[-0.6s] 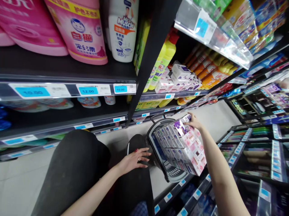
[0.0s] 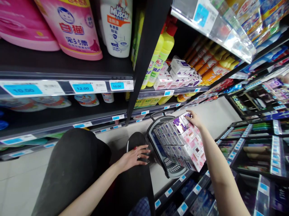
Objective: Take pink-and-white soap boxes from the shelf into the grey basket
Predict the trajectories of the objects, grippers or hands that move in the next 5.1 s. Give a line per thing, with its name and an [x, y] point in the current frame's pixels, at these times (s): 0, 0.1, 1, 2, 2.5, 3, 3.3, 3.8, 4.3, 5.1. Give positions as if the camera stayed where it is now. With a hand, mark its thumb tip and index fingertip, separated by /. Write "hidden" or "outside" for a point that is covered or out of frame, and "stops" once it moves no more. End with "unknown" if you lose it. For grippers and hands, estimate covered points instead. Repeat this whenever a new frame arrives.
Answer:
white and purple LUX soap box: [181, 66] [181, 66] [181, 66] hidden hidden [208, 159] [199, 155] [198, 154] [194, 149] [195, 149]
left hand: [137, 147]/[148, 146] [137, 147]/[148, 146] [138, 147]/[148, 147] [140, 149]/[150, 147] [142, 151]/[152, 148] [143, 154]/[152, 150] [140, 151]/[150, 148] stops

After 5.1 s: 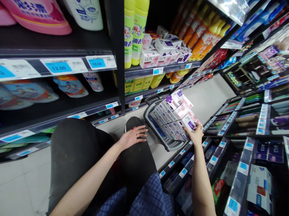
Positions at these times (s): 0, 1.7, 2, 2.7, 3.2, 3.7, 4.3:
white and purple LUX soap box: [164, 46] [205, 98] [193, 140] [165, 142] [149, 141] [148, 148] [176, 154]
left hand: [136, 128]/[145, 126] [141, 129]/[148, 126] [140, 130]/[148, 128] [139, 137]/[152, 134] [147, 151]/[151, 136] [150, 153]/[152, 142] [150, 154]/[154, 142]
right hand: [184, 127]/[194, 123] [205, 99]/[185, 92] [197, 142]/[180, 127] [156, 148]/[176, 132] [151, 148]/[157, 136] [154, 153]/[154, 145] [179, 164]/[178, 144]

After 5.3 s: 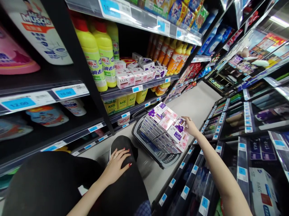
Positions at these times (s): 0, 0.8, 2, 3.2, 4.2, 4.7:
right hand: [186, 128]/[180, 119] [182, 124]/[182, 122] [182, 123]/[181, 122] [176, 141]/[181, 134] [175, 141]/[181, 133] [180, 135]/[186, 127]

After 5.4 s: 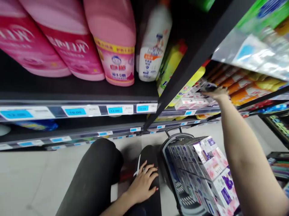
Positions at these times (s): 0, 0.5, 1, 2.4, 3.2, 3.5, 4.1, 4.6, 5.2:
white and purple LUX soap box: [207, 89] [211, 127] outside [171, 215] outside outside [238, 194] [237, 192] [235, 190]
left hand: [157, 190]/[159, 178] [158, 189]/[158, 178] [158, 194]/[159, 182] [161, 214]/[166, 190] outside/[167, 201] [163, 212]/[168, 197] [160, 198]/[166, 191] [160, 197]/[165, 191] [160, 196]/[165, 191]

